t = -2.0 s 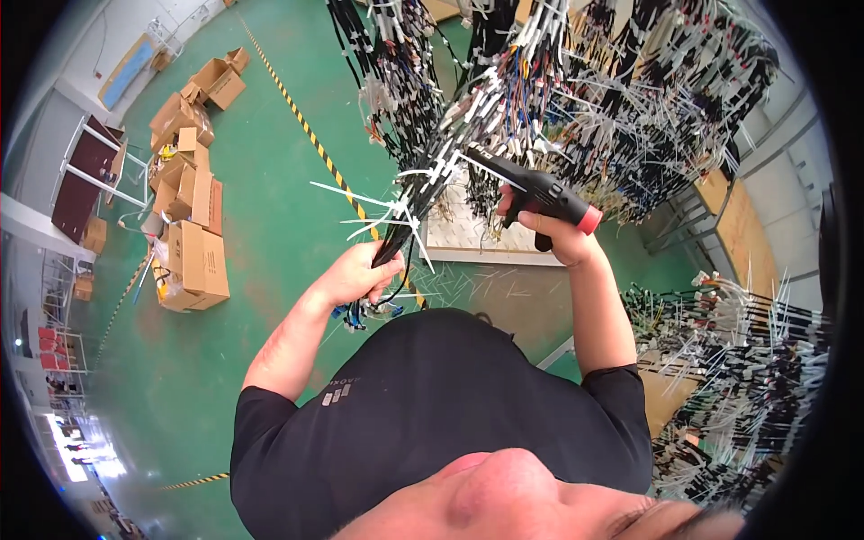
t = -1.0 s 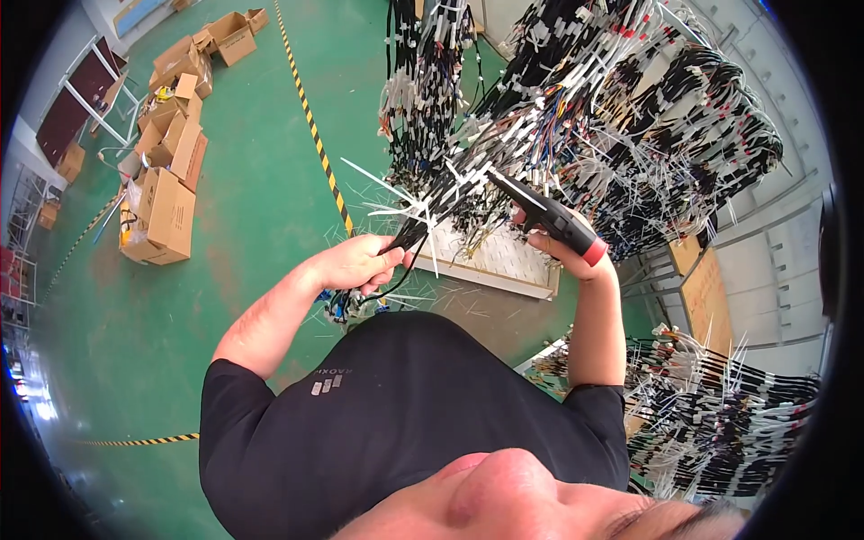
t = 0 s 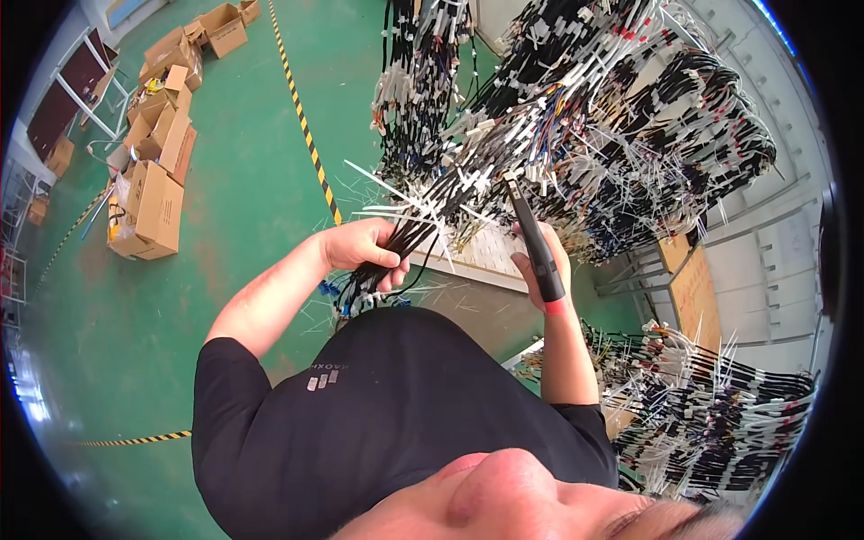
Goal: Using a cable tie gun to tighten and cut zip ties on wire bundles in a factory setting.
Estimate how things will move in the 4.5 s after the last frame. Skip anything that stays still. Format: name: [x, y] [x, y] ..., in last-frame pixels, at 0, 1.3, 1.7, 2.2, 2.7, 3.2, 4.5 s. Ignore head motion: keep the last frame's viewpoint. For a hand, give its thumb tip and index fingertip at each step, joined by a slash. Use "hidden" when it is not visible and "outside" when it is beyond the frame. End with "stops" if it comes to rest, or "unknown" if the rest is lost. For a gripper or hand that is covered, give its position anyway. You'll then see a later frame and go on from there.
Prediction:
black cable tie gun with red end: [537, 248] [535, 250] [527, 255] [523, 275] [519, 276] [516, 278] [504, 282]
left hand: [399, 259]/[406, 266] [394, 230]/[409, 216] [396, 238]/[412, 220] [415, 239]/[411, 251] [418, 241]/[410, 261] [408, 237]/[420, 204] [390, 226]/[420, 197]
right hand: [514, 254]/[522, 225] [509, 265]/[513, 241] [499, 264]/[517, 259] [508, 277]/[516, 249] [494, 298]/[493, 261] [494, 300]/[492, 267] [495, 277]/[502, 254]

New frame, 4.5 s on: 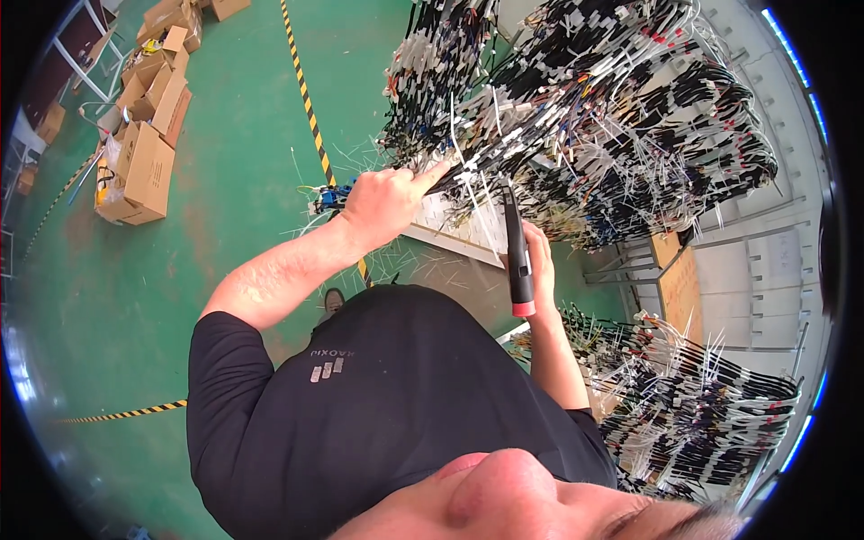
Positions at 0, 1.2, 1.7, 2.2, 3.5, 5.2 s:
black cable tie gun with red end: [517, 256] [502, 261] [503, 268] [538, 259] [535, 223] [525, 246]
thick black wire bundle with blue connectors: [479, 155] [478, 156] [480, 162] [474, 166] [472, 176] [480, 164]
left hand: [411, 190]/[445, 163] [414, 196]/[448, 166] [431, 197]/[442, 172] [439, 195]/[434, 212] [442, 185]/[449, 202] [450, 179]/[443, 189]
right hand: [508, 251]/[518, 229] [482, 268]/[492, 250] [484, 264]/[499, 245] [510, 270]/[514, 245] [512, 241]/[504, 212] [536, 244]/[543, 223]

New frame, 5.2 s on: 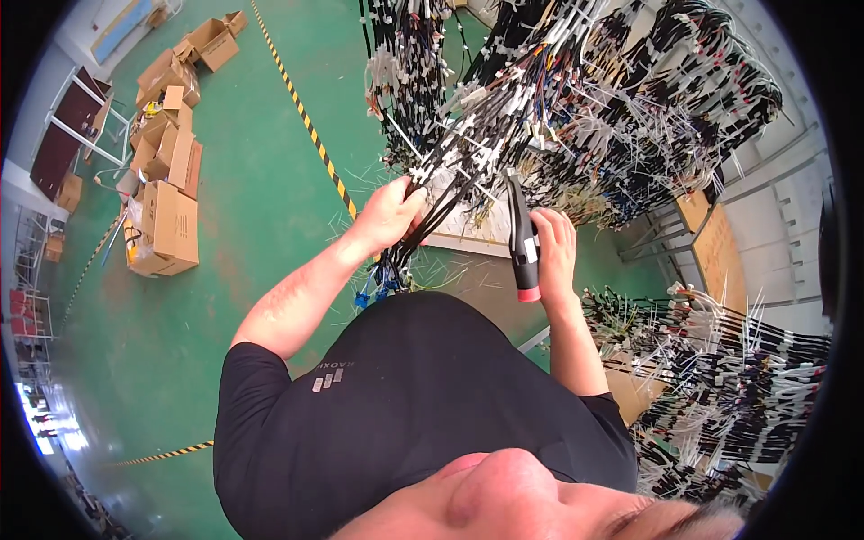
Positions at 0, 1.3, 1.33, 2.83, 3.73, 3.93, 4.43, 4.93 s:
black cable tie gun with red end: [522, 240] [527, 221] [527, 220] [511, 235] [539, 192] [535, 192] [535, 217] [515, 232]
thick black wire bundle with blue connectors: [455, 166] [444, 173] [443, 173] [439, 171] stops
left hand: [426, 189]/[425, 199] [419, 179]/[417, 221] [420, 179]/[418, 221] [418, 194]/[403, 225] [417, 179]/[397, 212] [415, 179]/[396, 212] [418, 177]/[394, 215] [420, 202]/[398, 221]
right hand: [533, 236]/[536, 212] [502, 247]/[497, 210] [501, 247]/[497, 210] [481, 253]/[479, 227] [558, 186]/[501, 197] [536, 209]/[496, 205] [507, 243]/[498, 209] [486, 255]/[482, 221]

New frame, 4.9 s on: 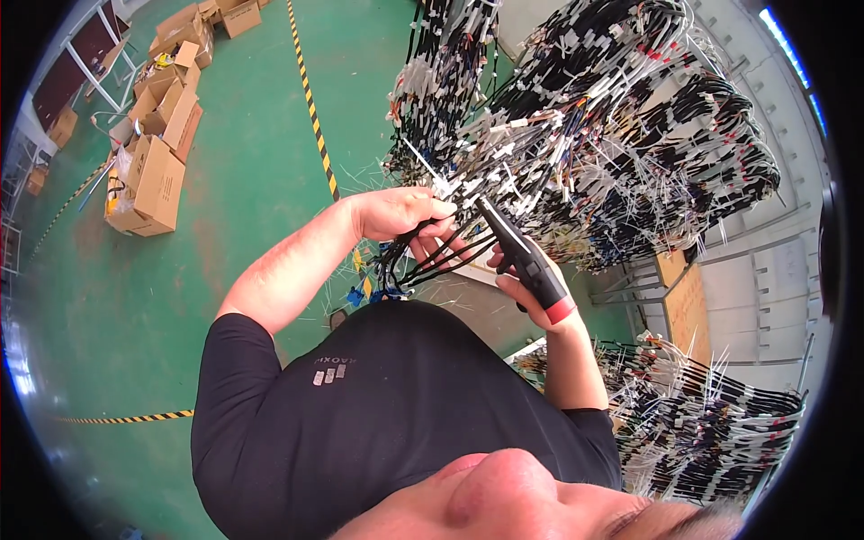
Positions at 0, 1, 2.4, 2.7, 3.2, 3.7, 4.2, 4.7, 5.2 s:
black cable tie gun with red end: [527, 263] [548, 264] [524, 232] [522, 232] [519, 220] [514, 212] [510, 215] [537, 231] [544, 253]
thick black wire bundle with blue connectors: [470, 186] [475, 185] [483, 148] [475, 143] [484, 147] [487, 140] [482, 136] [487, 150] [491, 179]
left hand: [444, 218]/[420, 233] [445, 237]/[424, 223] [433, 204]/[423, 194] [423, 197]/[417, 188] [426, 182]/[430, 188] [421, 176]/[437, 182] [426, 181]/[442, 186] [440, 196]/[436, 198] [437, 214]/[467, 209]
right hand: [496, 280]/[497, 247] [512, 264]/[525, 240] [500, 236]/[508, 205] [497, 238]/[505, 206] [493, 225]/[499, 194] [486, 217]/[491, 183] [481, 215]/[486, 186] [510, 234]/[518, 222] [514, 266]/[517, 236]

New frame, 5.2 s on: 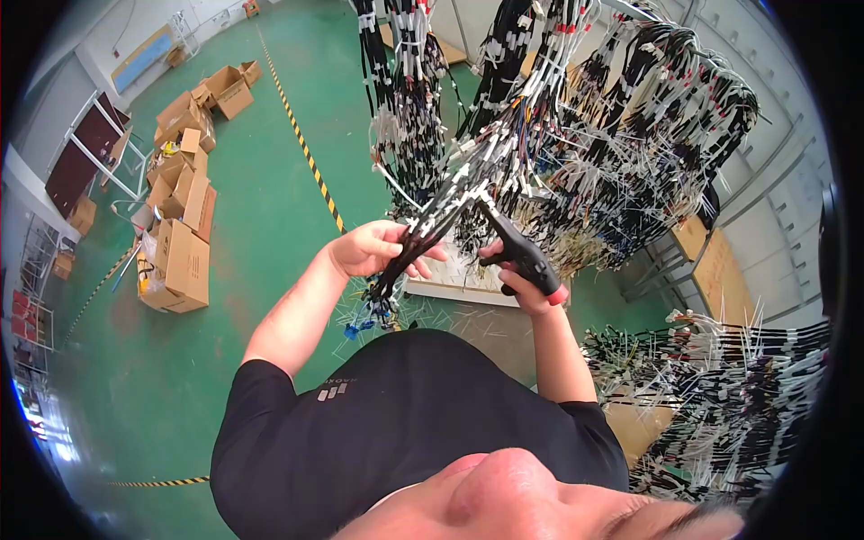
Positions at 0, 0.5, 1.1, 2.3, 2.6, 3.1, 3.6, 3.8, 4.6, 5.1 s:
black cable tie gun with red end: [524, 256] [531, 274] [499, 242] [500, 234] [502, 265] [479, 275] [479, 273] [480, 277] stops
thick black wire bundle with blue connectors: [448, 200] [457, 208] [449, 215] [448, 195] [434, 185] stops
left hand: [403, 241]/[437, 233] [429, 235]/[434, 244] [429, 240]/[428, 245] [415, 230]/[422, 216] [393, 209]/[411, 205] [398, 211]/[413, 207] [400, 209]/[413, 207] [402, 209]/[415, 207] [402, 210]/[418, 207] [414, 222]/[426, 213]
right hand: [498, 276]/[494, 247] [502, 293]/[503, 265] [473, 268]/[469, 236] [483, 264]/[465, 227] [485, 281]/[470, 252] [460, 294]/[449, 261] [455, 291]/[450, 256] [454, 293]/[450, 257] [453, 294]/[450, 259] [462, 296]/[454, 264]

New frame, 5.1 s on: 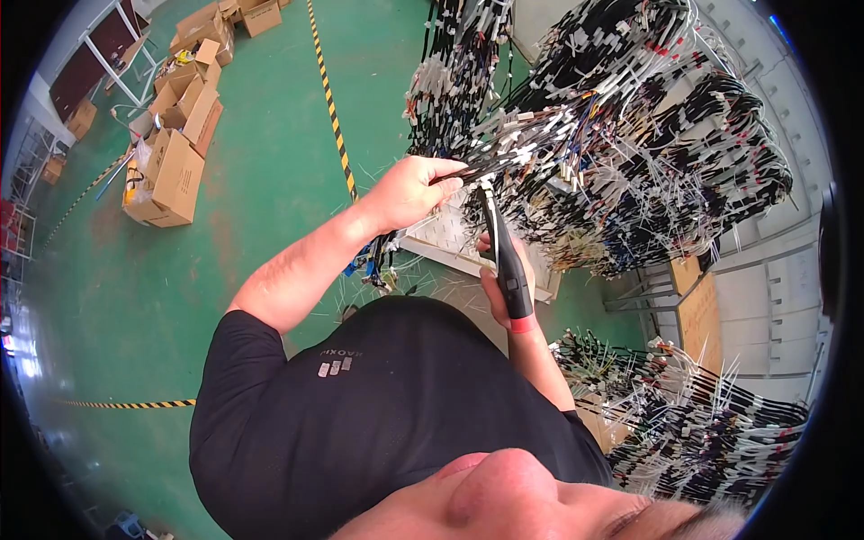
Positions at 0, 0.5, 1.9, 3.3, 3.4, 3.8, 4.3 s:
black cable tie gun with red end: [508, 263] [513, 264] [457, 122] [503, 297] [499, 299] [501, 287] [492, 283]
thick black wire bundle with blue connectors: [497, 157] [498, 160] [399, 162] hidden hidden hidden hidden
thin black wire bundle with white zip ties: hidden hidden hidden [385, 181] [386, 182] [381, 187] [393, 206]
left hand: [461, 185]/[473, 178] [458, 189]/[472, 177] [399, 239]/[391, 191] [327, 240]/[329, 251] [327, 242]/[327, 254] [325, 249]/[338, 255] [345, 259]/[359, 265]
right hand: [484, 273]/[486, 239] [483, 268]/[491, 260] [432, 142]/[434, 116] [482, 309]/[485, 290] [479, 311]/[482, 293] [484, 302]/[483, 281] [475, 296]/[466, 272]

